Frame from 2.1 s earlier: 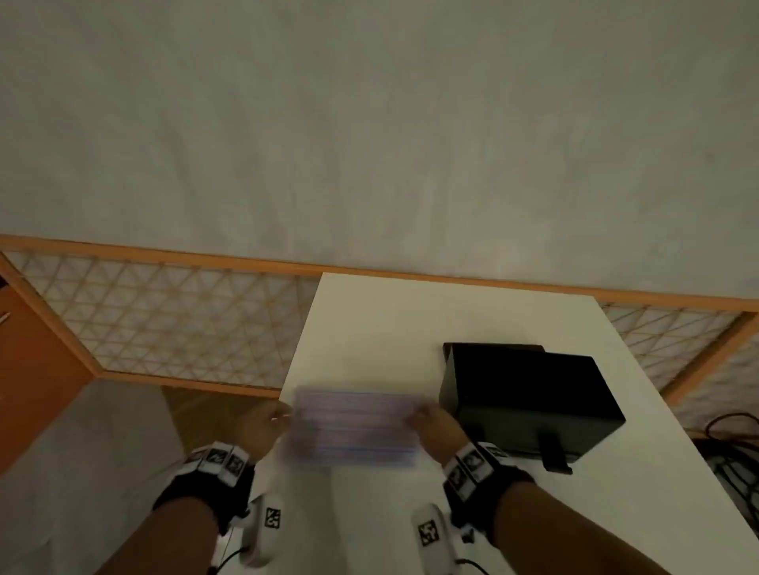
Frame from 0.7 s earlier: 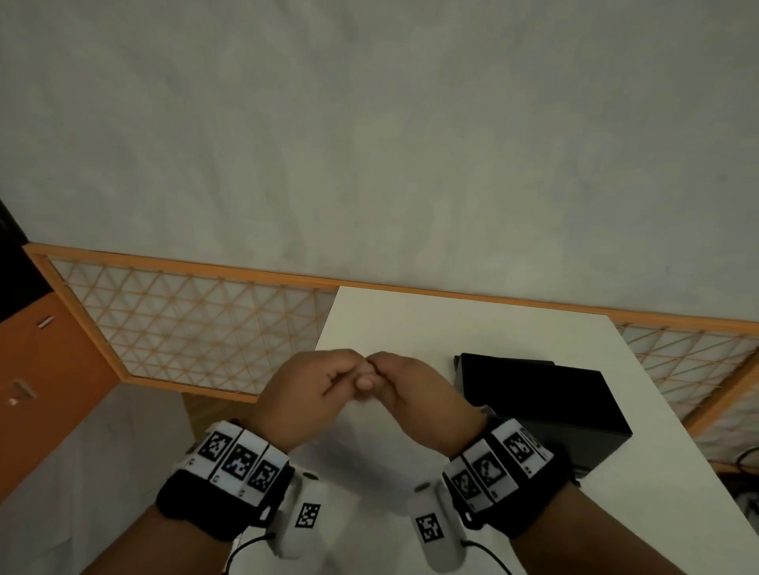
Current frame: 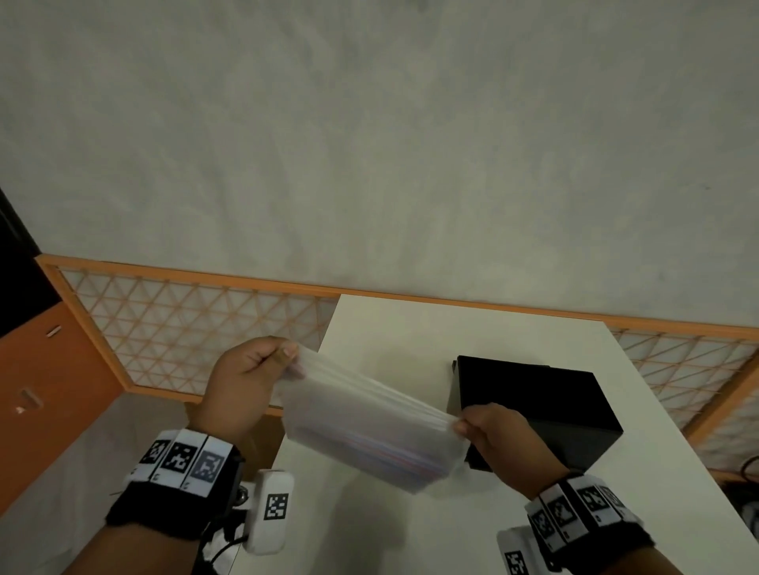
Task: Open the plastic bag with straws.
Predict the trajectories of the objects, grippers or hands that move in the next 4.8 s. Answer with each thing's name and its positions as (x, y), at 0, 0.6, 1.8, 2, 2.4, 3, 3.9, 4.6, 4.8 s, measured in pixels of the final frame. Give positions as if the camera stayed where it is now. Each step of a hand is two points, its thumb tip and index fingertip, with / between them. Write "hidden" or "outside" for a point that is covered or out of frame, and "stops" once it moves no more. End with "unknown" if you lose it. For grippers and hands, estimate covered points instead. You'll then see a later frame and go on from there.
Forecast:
clear plastic zip bag: (371, 421) (364, 472) (355, 459) (366, 466) (380, 431) (367, 428) (375, 451) (372, 437) (372, 444)
bunch of pink and blue straws: (365, 451) (361, 503) (349, 497) (357, 508) (378, 453) (365, 440) (373, 465) (370, 450) (371, 451)
left hand: (288, 344)/(305, 362) (367, 380)/(375, 387) (307, 358)/(301, 368) (294, 365)/(295, 374) (290, 395)/(298, 403) (281, 386)/(289, 385) (297, 403)/(295, 416) (285, 428)/(313, 430) (291, 424)/(303, 408)
right hand: (458, 423)/(464, 439) (360, 391)/(368, 389) (428, 422)/(435, 433) (451, 408)/(457, 429) (469, 389)/(463, 400) (445, 395)/(445, 388) (434, 406)/(446, 410) (435, 409)/(453, 397) (421, 414)/(435, 414)

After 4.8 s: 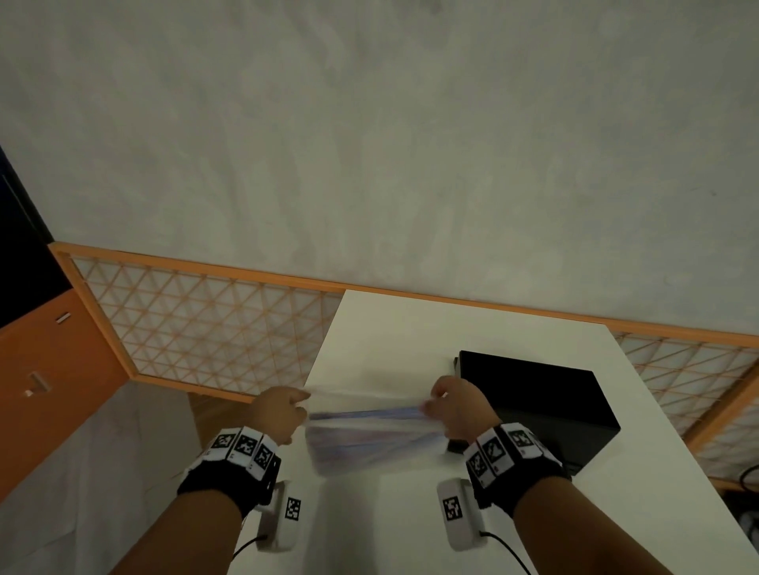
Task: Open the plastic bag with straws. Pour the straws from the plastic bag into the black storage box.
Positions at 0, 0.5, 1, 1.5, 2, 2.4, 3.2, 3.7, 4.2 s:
clear plastic zip bag: (374, 432) (370, 403) (382, 378) (533, 330) (558, 342) (554, 347) (558, 345) (552, 342) (550, 339)
bunch of pink and blue straws: (372, 439) (370, 405) (382, 378) (534, 327) (559, 332) (555, 337) (559, 335) (553, 333) (551, 331)
left hand: (296, 409)/(308, 395) (297, 374)/(307, 364) (318, 317)/(311, 321) (483, 320)/(481, 322) (513, 361)/(493, 340) (499, 365)/(487, 339) (505, 368)/(492, 343) (502, 364)/(488, 342) (506, 361)/(499, 335)
right hand: (423, 405)/(437, 404) (444, 412)/(443, 404) (427, 379)/(424, 413) (579, 317)/(578, 331) (609, 338)/(605, 334) (608, 344)/(601, 334) (608, 337)/(601, 325) (601, 334)/(596, 323) (584, 351)/(595, 326)

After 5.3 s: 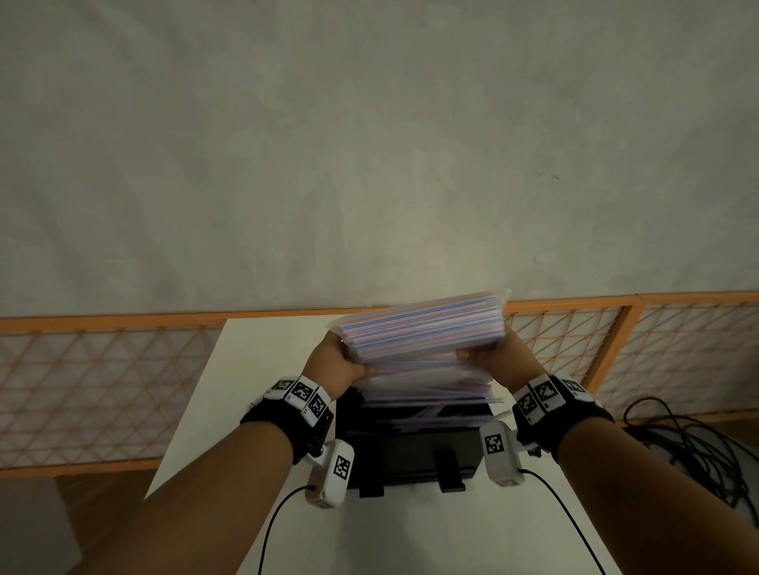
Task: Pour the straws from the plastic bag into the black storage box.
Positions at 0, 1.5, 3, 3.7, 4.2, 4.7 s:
bunch of pink and blue straws: (422, 331) (412, 324) (423, 320) (433, 325) (437, 322) (425, 317)
left hand: (379, 371)/(364, 337) (369, 363)/(355, 336) (380, 352)/(366, 326) (373, 366)/(352, 347) (377, 389)/(360, 357) (367, 357)/(354, 337)
right hand: (455, 355)/(458, 332) (448, 346)/(451, 318) (457, 339)/(459, 317) (467, 338)/(465, 323) (472, 339)/(471, 320) (457, 333)/(461, 314)

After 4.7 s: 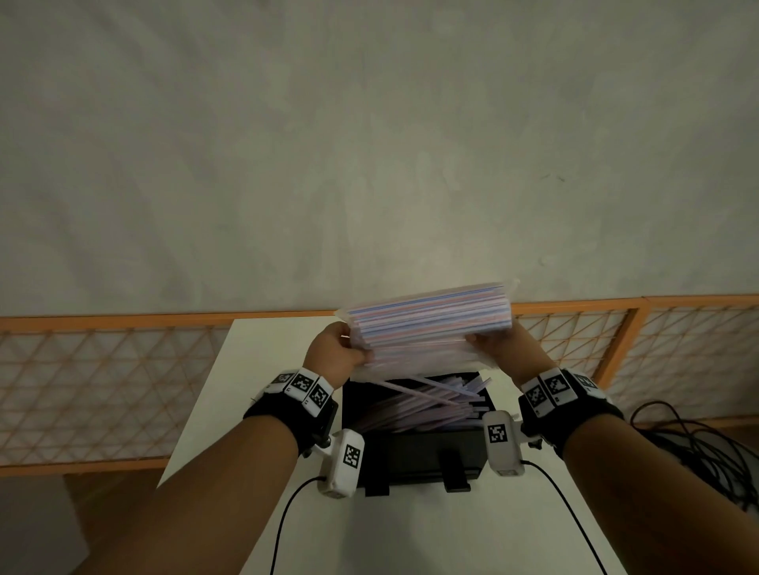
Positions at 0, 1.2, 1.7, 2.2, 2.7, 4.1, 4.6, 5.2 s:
left hand: (374, 357)/(361, 337) (377, 345)/(362, 317) (372, 339)/(364, 320) (390, 345)/(384, 318) (381, 335)/(366, 305) (372, 339)/(371, 328) (367, 346)/(357, 327) (342, 338)/(351, 346)
right hand: (462, 334)/(467, 315) (473, 329)/(481, 338) (458, 334)/(466, 319) (453, 330)/(459, 310) (462, 329)/(473, 323) (468, 319)/(470, 313) (484, 317)/(476, 309) (486, 323)/(479, 317)

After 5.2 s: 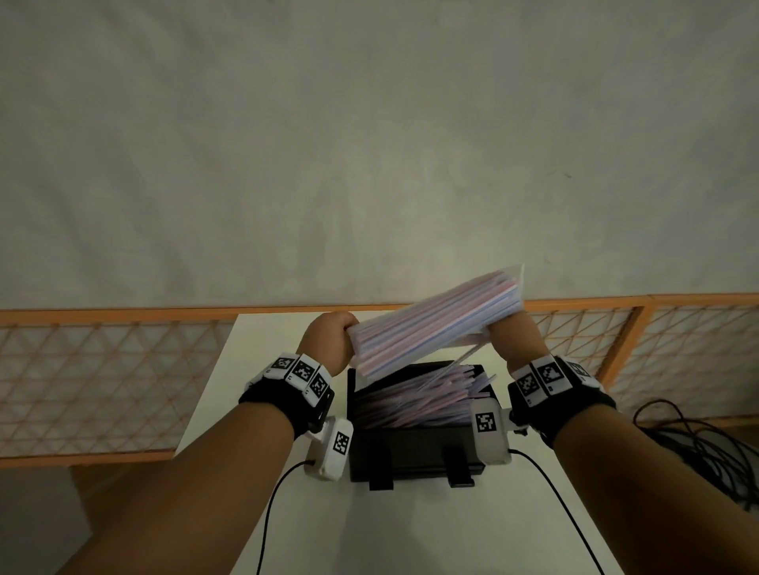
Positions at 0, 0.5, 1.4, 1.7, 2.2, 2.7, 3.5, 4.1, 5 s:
bunch of pink and blue straws: (435, 322) (434, 321) (429, 313) (423, 313) (422, 309) (423, 308) (434, 315) (430, 307) (428, 344)
left hand: (348, 333)/(357, 341) (352, 333)/(362, 335) (385, 320)/(396, 314) (379, 318)/(391, 305) (388, 342)/(372, 318) (385, 344)/(380, 338) (358, 361)/(358, 337) (397, 316)/(385, 310) (378, 299)/(380, 291)
right hand: (492, 319)/(485, 313) (491, 317)/(484, 310) (461, 306)/(484, 291) (452, 321)/(462, 312) (457, 308)/(466, 292) (459, 302)/(465, 288) (480, 300)/(477, 296) (471, 316)/(484, 310) (466, 280)/(471, 278)

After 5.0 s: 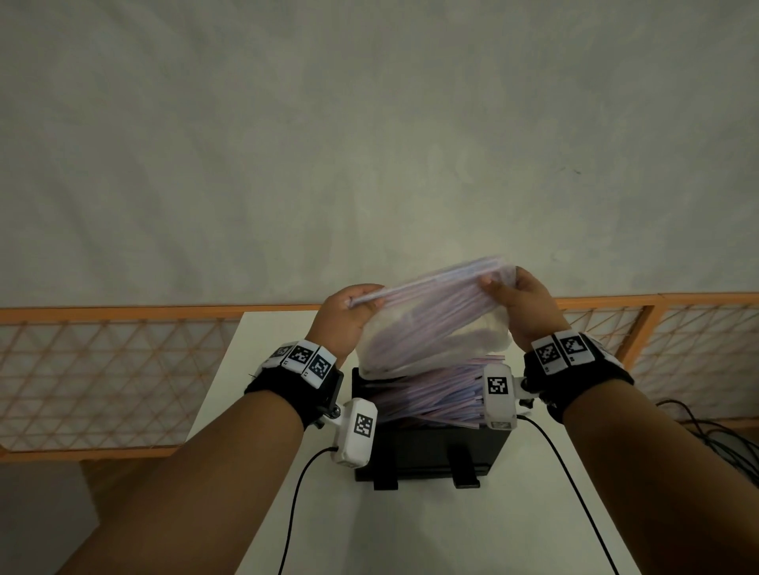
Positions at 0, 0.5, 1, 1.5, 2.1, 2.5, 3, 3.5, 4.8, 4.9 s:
clear plastic zip bag: (434, 317) (430, 328) (432, 340) (425, 347) (430, 332) (430, 340) (431, 334) (429, 341) (433, 328) (432, 331)
bunch of pink and blue straws: (433, 344) (431, 372) (427, 386) stops
left hand: (382, 298)/(384, 290) (392, 295)/(401, 290) (382, 308)/(392, 307) (385, 341)/(383, 338) (399, 340)/(393, 309) (390, 342)/(387, 331) (368, 339)/(371, 332) (385, 354)/(378, 342) (361, 334)/(361, 338) (365, 338)/(362, 334)
right hand: (472, 279)/(477, 276) (475, 303)/(468, 263) (447, 326)/(443, 293) (447, 345)/(453, 319) (465, 311)/(454, 299) (464, 330)/(469, 316) (469, 316)/(469, 310) (468, 331)/(480, 307) (473, 316)/(496, 322) (472, 318)/(505, 324)

